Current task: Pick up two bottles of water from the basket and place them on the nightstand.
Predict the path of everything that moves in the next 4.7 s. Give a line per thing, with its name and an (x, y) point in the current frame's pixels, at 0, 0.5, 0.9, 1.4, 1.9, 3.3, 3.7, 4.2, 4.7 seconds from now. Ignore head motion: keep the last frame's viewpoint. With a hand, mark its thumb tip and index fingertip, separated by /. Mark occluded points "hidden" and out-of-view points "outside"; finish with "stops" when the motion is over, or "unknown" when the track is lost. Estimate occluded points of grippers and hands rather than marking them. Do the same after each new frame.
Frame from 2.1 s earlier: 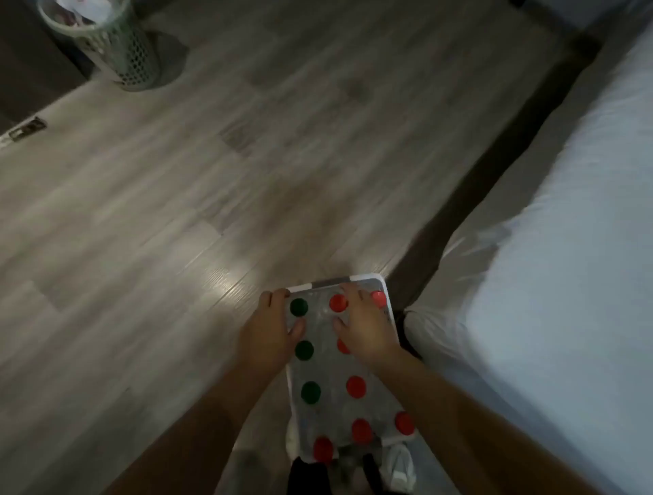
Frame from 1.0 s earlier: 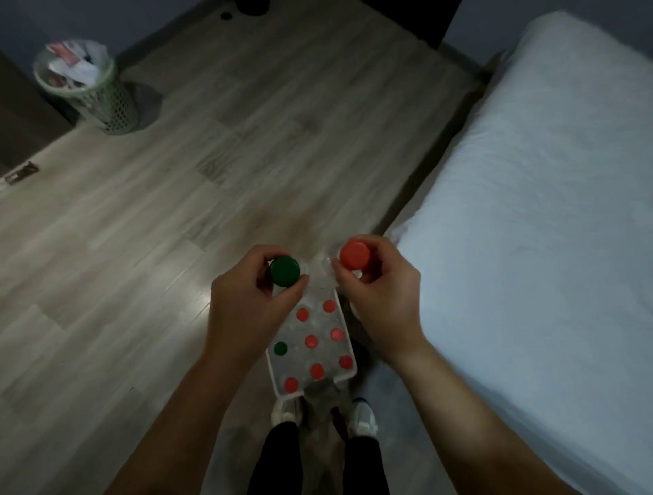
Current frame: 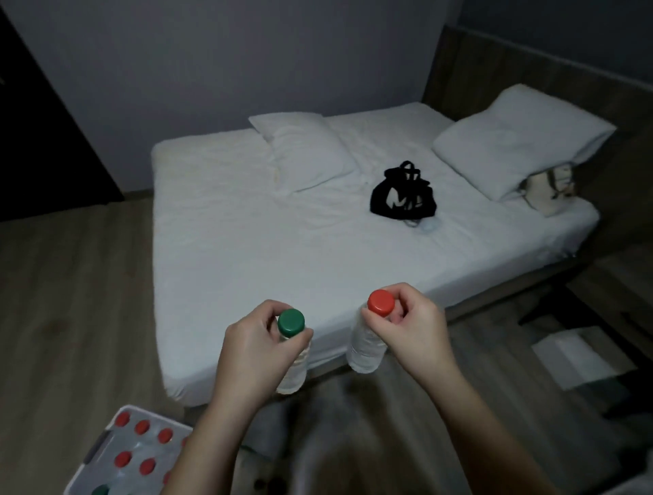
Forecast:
green-capped water bottle: (292, 353) (522, 349) (583, 309) (651, 248) outside outside outside outside outside
red-capped water bottle: (370, 335) (591, 363) (642, 333) outside outside outside outside outside outside
left hand: (306, 332)/(296, 322) (548, 324)/(538, 313) (614, 293)/(611, 283) outside outside outside outside outside outside
right hand: (366, 313)/(375, 305) (597, 333)/(610, 327) outside outside outside outside outside outside outside

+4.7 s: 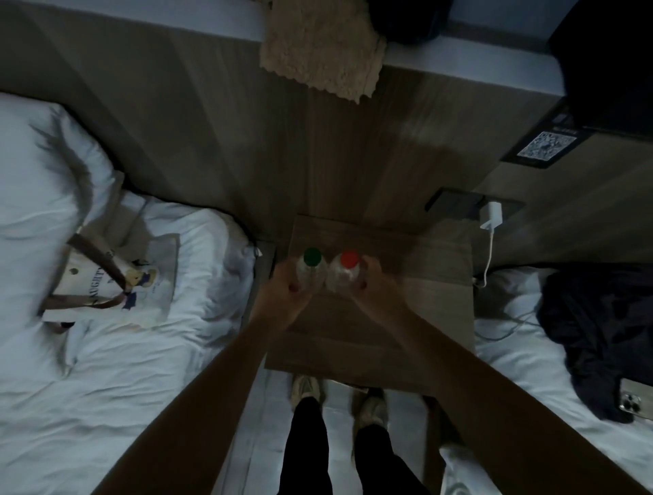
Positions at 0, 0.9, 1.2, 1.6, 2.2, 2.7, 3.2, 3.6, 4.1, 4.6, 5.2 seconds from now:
left hand: (320, 287)/(306, 273) outside outside unknown
right hand: (343, 276)/(355, 262) outside outside outside unknown

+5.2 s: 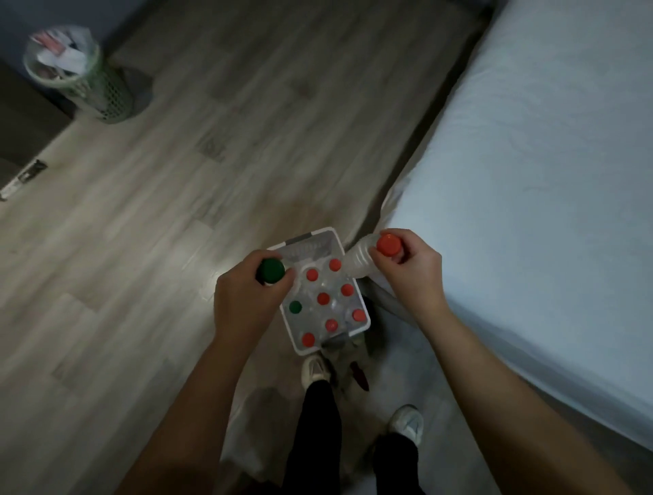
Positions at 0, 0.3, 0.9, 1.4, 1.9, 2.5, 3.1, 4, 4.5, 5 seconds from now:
green-capped water bottle: (272, 274) (344, 339) outside outside outside outside outside outside outside outside
red-capped water bottle: (369, 256) (475, 349) outside outside outside outside outside outside outside outside
left hand: (290, 271)/(283, 259) (371, 350)/(361, 332) outside outside outside outside outside outside outside outside
right hand: (372, 253)/(378, 237) (488, 347)/(504, 334) outside outside outside outside outside outside outside outside

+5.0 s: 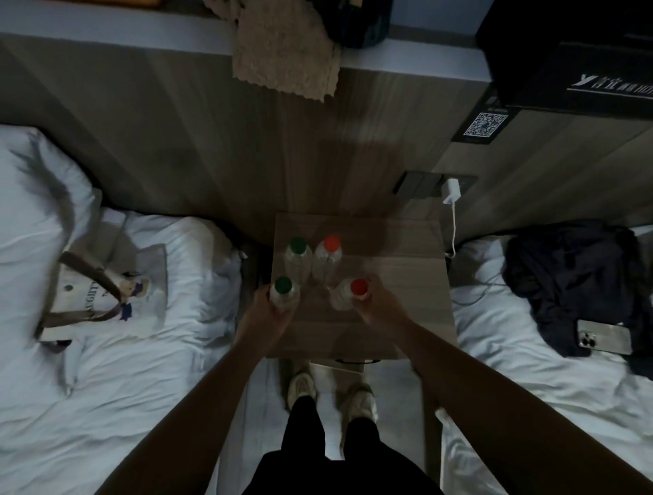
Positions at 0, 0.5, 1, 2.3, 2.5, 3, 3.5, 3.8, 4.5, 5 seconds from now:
left hand: (296, 308)/(280, 293) (311, 408)/(298, 398) outside unknown
right hand: (349, 299)/(358, 281) (364, 382)/(360, 368) outside unknown

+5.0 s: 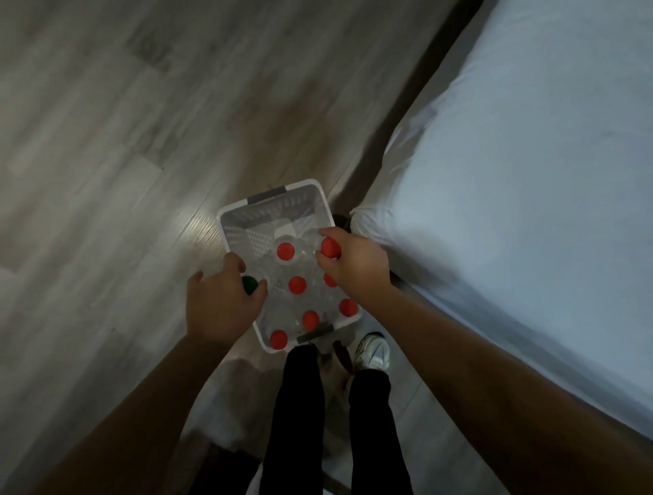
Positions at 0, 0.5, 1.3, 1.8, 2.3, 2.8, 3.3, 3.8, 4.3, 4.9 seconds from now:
green-capped water bottle: (252, 286) (265, 310) outside outside outside outside outside outside outside outside
red-capped water bottle: (326, 250) (377, 281) outside outside outside outside outside outside outside outside
left hand: (266, 276)/(245, 270) (290, 306)/(263, 298) outside outside outside outside outside outside outside outside
right hand: (321, 248)/(326, 240) (373, 291)/(379, 267) outside outside outside outside outside outside outside outside

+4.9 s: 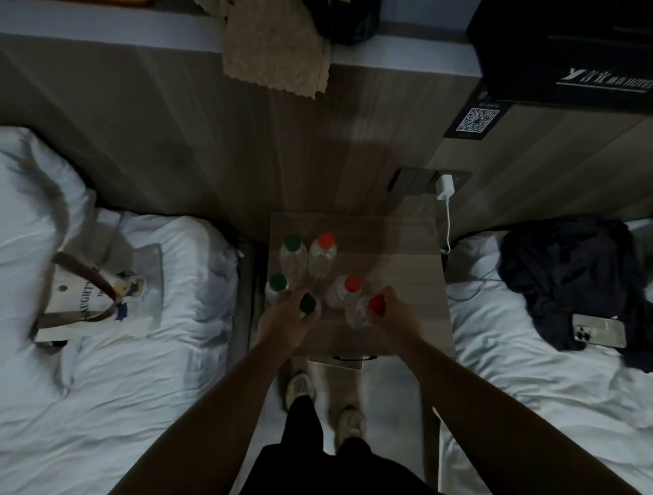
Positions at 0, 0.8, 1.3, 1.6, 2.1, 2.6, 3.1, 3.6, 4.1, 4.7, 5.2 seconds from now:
left hand: (321, 308)/(312, 289) (325, 475)/(298, 453) outside outside outside unknown
right hand: (363, 307)/(377, 294) (390, 411)/(388, 376) outside outside outside outside unknown

